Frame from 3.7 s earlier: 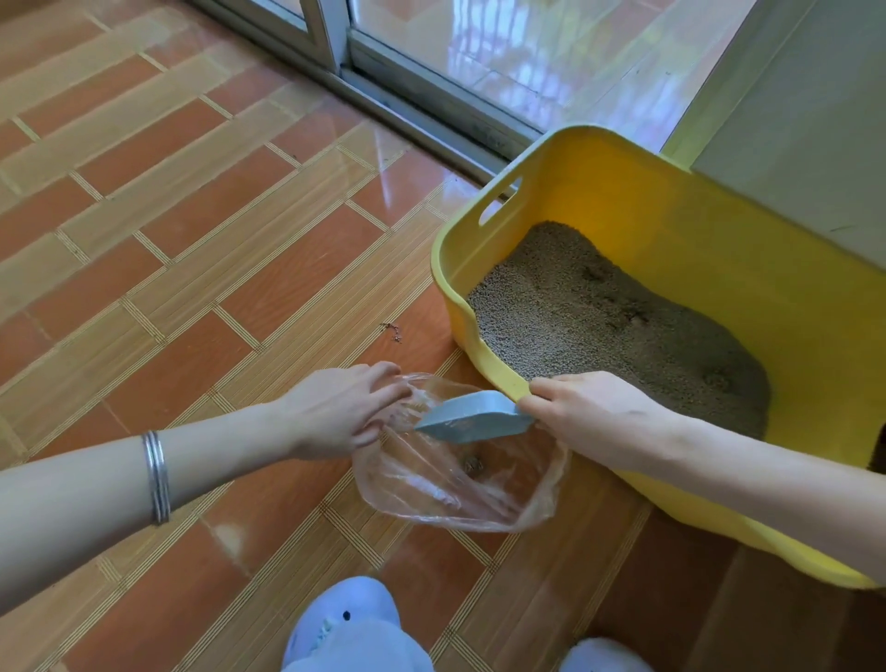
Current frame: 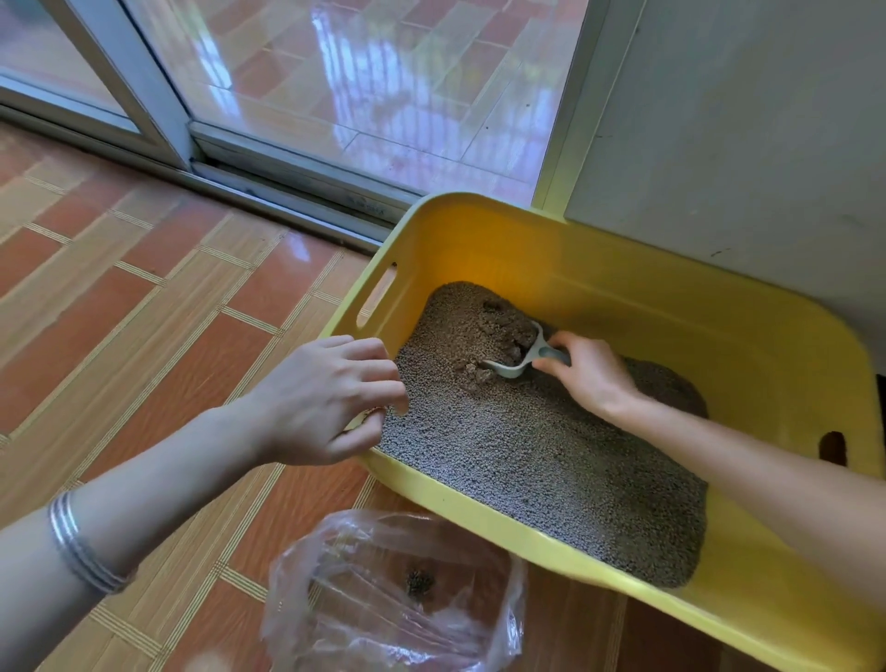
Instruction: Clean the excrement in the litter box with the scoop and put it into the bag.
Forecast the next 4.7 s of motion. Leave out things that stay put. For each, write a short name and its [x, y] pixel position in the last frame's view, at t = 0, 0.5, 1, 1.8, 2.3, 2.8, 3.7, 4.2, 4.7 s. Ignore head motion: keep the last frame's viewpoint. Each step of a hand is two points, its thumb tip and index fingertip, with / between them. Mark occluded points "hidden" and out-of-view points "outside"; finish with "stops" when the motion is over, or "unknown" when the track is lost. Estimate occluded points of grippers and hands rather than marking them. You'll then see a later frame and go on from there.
light blue slotted litter scoop: [522, 353] [527, 338] [546, 343] [543, 383] [534, 392] [519, 433] [393, 586] [414, 561] [594, 424]
right hand: [533, 356]/[545, 338] [558, 360]/[563, 340] [580, 364]/[584, 343] [579, 399]/[576, 380] [577, 413]/[574, 397] [567, 448]/[559, 425] [428, 550]/[448, 544] [497, 544]/[455, 540] [650, 455]/[631, 416]

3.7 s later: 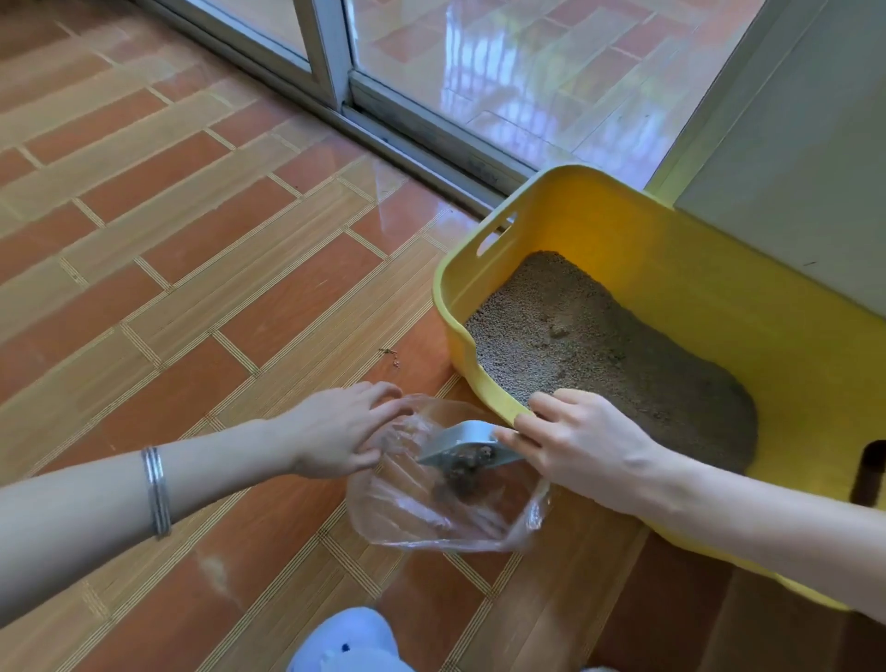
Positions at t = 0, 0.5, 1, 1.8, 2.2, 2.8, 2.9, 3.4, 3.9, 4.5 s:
light blue slotted litter scoop: [473, 443] [489, 435] [656, 385] [642, 370] [597, 354] [562, 329] [563, 330] [555, 319] [577, 306] [605, 322]
left hand: [392, 444]/[420, 399] [399, 437]/[431, 400] [486, 361]/[494, 343] [513, 345]/[504, 340] [506, 347]/[504, 343] [505, 352]/[504, 346] [504, 352]/[503, 347] [499, 353]/[500, 347] stops
right hand: [515, 415]/[517, 433] [560, 440]/[527, 427] [702, 418]/[691, 387] [663, 378]/[655, 359] [613, 359]/[605, 344] [570, 331]/[566, 316] [571, 333]/[569, 314] [574, 329]/[576, 305] [606, 329]/[611, 304] [638, 346]/[640, 322]

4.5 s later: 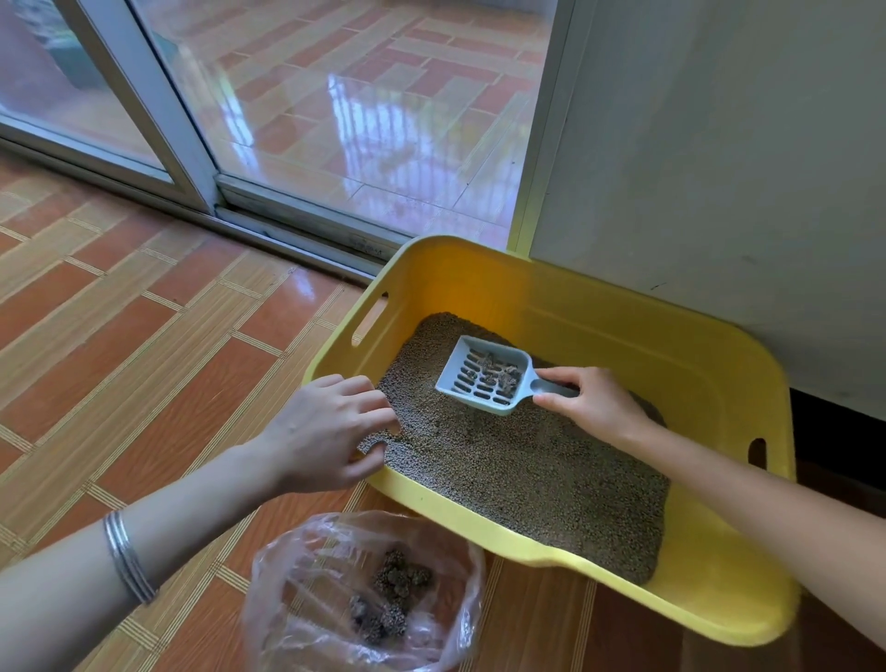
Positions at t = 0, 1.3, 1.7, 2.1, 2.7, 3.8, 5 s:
light blue slotted litter scoop: [498, 377] [457, 490] [387, 555] [375, 575] [495, 457] [446, 416] [484, 387]
left hand: [385, 449]/[389, 442] [314, 518]/[341, 487] [280, 613]/[312, 561] [273, 587]/[300, 545] [327, 476]/[350, 441] [373, 434]/[374, 436] [373, 438]/[372, 439]
right hand: [533, 395]/[532, 368] [508, 487]/[480, 453] [450, 518]/[407, 521] [429, 519]/[406, 525] [548, 471]/[524, 434] [455, 419]/[453, 395] [523, 412]/[521, 380]

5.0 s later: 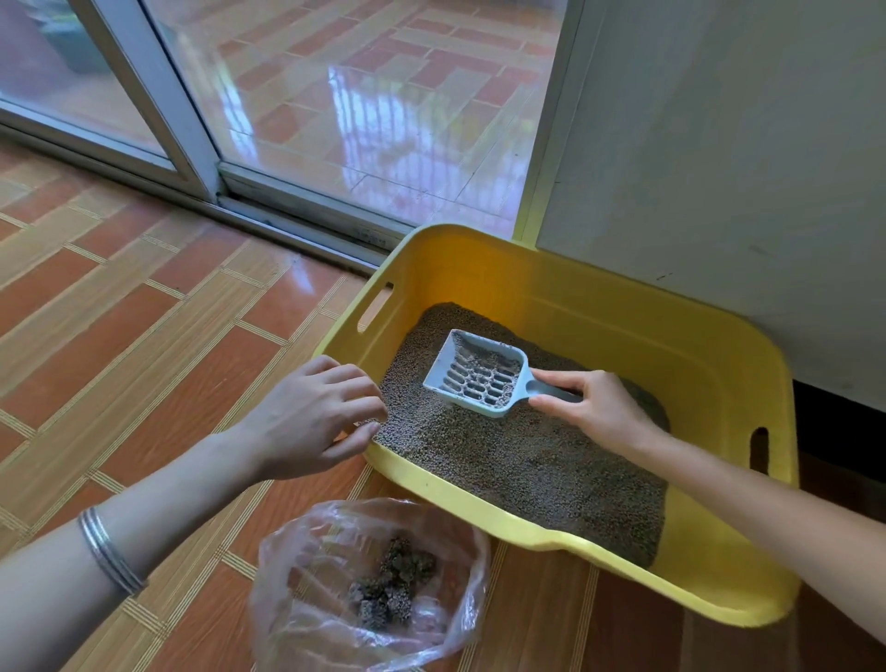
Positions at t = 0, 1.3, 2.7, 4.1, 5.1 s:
light blue slotted litter scoop: [490, 376] [599, 440] [473, 348] [550, 424] [454, 362]
right hand: [529, 399]/[527, 368] [634, 457]/[625, 447] [504, 366]/[503, 339] [582, 435]/[575, 404] [479, 377]/[483, 352]

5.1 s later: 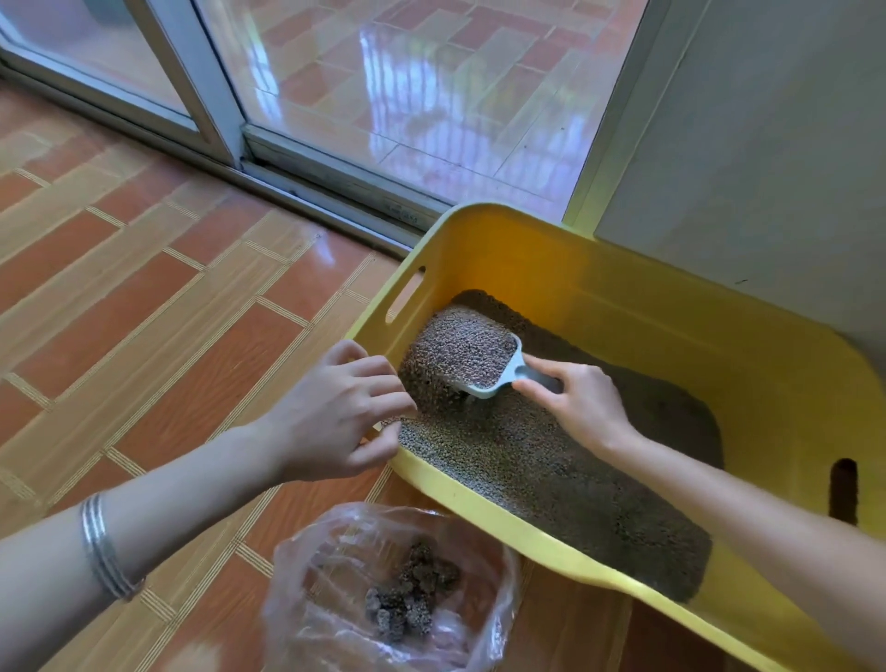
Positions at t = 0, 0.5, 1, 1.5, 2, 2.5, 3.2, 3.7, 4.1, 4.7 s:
light blue slotted litter scoop: [489, 360] [535, 359] [549, 384] [580, 460] [468, 421] [519, 393] [554, 387] [564, 409] [535, 437] [410, 544]
left hand: [400, 419]/[401, 419] [406, 421]/[401, 425] [409, 420]/[403, 427] [406, 419]/[403, 425] [402, 414]/[405, 423] [407, 417]/[403, 424] [411, 423]/[413, 410] [411, 427]/[414, 406] [412, 429]/[412, 410] [246, 634]/[273, 574]
right hand: [517, 379]/[522, 351] [577, 391]/[580, 355] [590, 408]/[587, 371] [610, 466]/[590, 427] [476, 425]/[479, 399] [557, 417]/[558, 384] [597, 419]/[596, 380] [610, 437]/[601, 387] [591, 464]/[573, 415] [509, 486]/[443, 506]

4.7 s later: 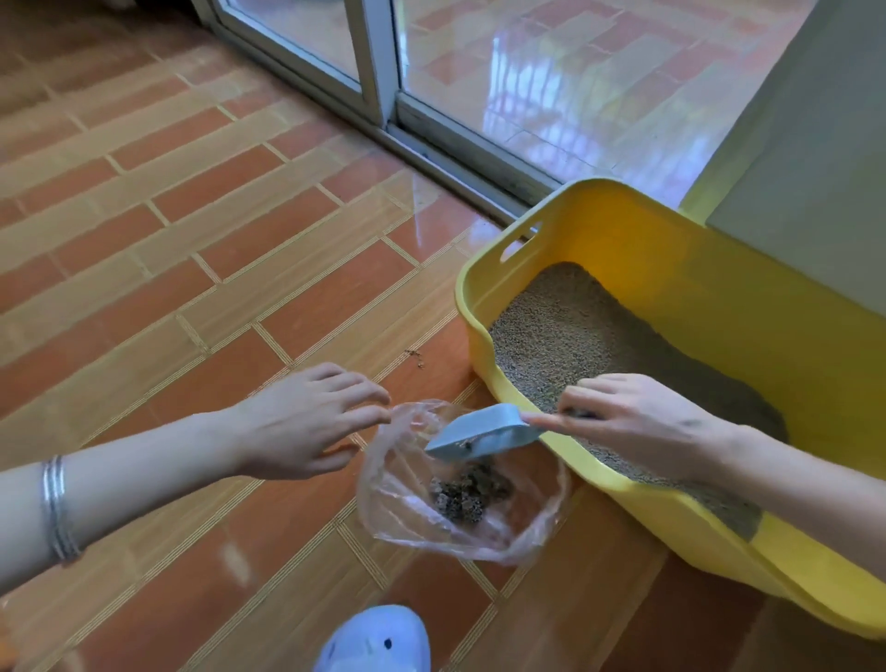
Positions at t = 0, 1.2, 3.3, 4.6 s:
light blue slotted litter scoop: [490, 431] [518, 439] [734, 485] [753, 530]
left hand: [358, 456]/[380, 425] [378, 461]/[410, 431] [537, 449]/[567, 430] [541, 472]/[568, 443]
right hand: [583, 409]/[526, 405] [586, 445]/[542, 407] [809, 507]/[783, 500] [795, 553]/[733, 513]

